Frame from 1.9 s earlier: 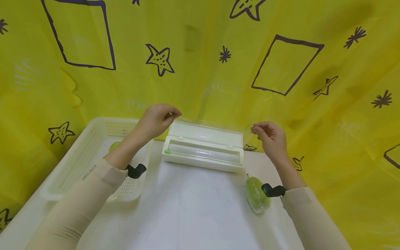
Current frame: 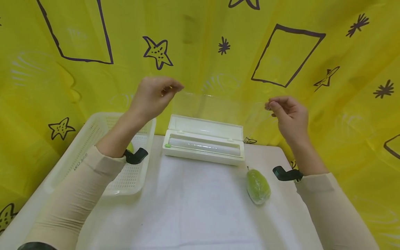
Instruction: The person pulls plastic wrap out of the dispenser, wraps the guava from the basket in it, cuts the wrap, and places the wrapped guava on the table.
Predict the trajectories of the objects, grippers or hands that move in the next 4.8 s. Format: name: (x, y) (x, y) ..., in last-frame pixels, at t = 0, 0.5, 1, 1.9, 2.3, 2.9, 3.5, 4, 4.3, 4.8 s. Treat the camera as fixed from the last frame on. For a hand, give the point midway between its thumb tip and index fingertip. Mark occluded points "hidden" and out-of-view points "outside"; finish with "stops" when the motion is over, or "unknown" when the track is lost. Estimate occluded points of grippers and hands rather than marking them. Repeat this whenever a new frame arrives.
clear plastic wrap sheet: (214, 118) (216, 117) (217, 114) (220, 113) (225, 132) (223, 179) (218, 192) (209, 194) (212, 200) (211, 199)
left hand: (182, 88) (182, 85) (182, 80) (183, 82) (192, 125) (192, 216) (194, 231) (182, 241) (189, 246) (185, 246)
right hand: (273, 102) (279, 99) (284, 96) (295, 96) (305, 113) (309, 176) (289, 210) (262, 226) (266, 230) (256, 233)

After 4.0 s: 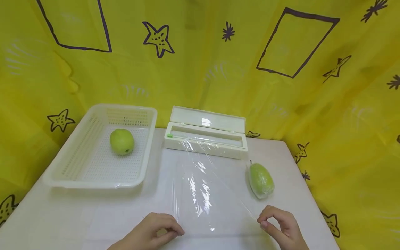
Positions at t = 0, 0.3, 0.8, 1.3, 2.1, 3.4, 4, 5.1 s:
clear plastic wrap sheet: (211, 189) (214, 195) (213, 193) (207, 190) (205, 187) (207, 190) (205, 191) (201, 191)
left hand: (183, 235) (190, 240) (186, 240) (174, 237) (170, 238) (170, 241) (170, 227) (159, 235)
right hand: (265, 222) (269, 225) (259, 228) (247, 233) (241, 234) (251, 240) (247, 229) (238, 236)

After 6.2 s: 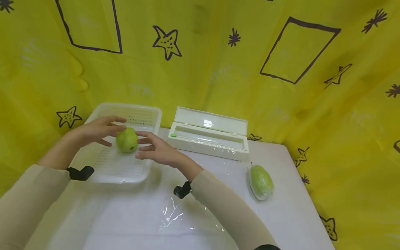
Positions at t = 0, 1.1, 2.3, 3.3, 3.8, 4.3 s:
green guava: (127, 140) (123, 138) (147, 137) (187, 168) (200, 172) (208, 179)
left hand: (128, 127) (130, 129) (155, 135) (195, 170) (201, 177) (210, 183)
right hand: (138, 144) (135, 127) (164, 143) (200, 161) (213, 168) (218, 178)

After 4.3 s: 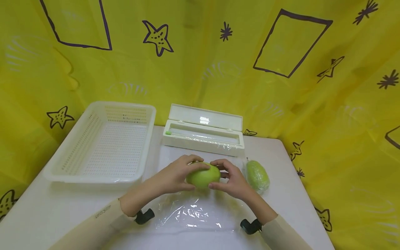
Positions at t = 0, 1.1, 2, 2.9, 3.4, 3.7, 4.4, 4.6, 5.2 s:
clear plastic wrap sheet: (198, 196) (198, 196) (198, 196) (198, 196) (198, 196) (198, 196) (207, 197) stops
left hand: (205, 180) (206, 183) (205, 184) (203, 182) (200, 186) (201, 188) (170, 230) (166, 231) (163, 226)
right hand: (212, 175) (212, 180) (212, 180) (212, 180) (214, 181) (215, 183) (239, 236) (241, 234) (247, 231)

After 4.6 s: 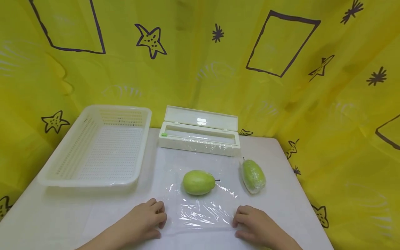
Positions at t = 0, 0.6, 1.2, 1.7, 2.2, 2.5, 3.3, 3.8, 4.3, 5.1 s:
clear plastic wrap sheet: (200, 196) (200, 194) (199, 182) (199, 174) (199, 172) (199, 170) (199, 169) (199, 169) (199, 168) (199, 166)
left hand: (163, 233) (159, 227) (157, 209) (177, 194) (184, 188) (184, 187) (189, 181) (186, 180) stops
right hand: (238, 233) (243, 230) (249, 207) (250, 198) (240, 178) (239, 170) (224, 165) (232, 159) (202, 186) (199, 183)

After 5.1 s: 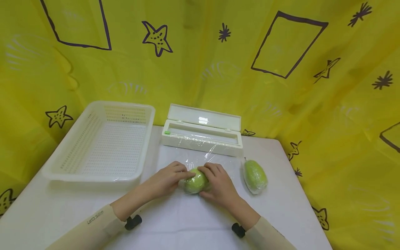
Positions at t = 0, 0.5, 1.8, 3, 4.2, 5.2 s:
left hand: (188, 177) (199, 200) (198, 179) (193, 176) (197, 170) (201, 168)

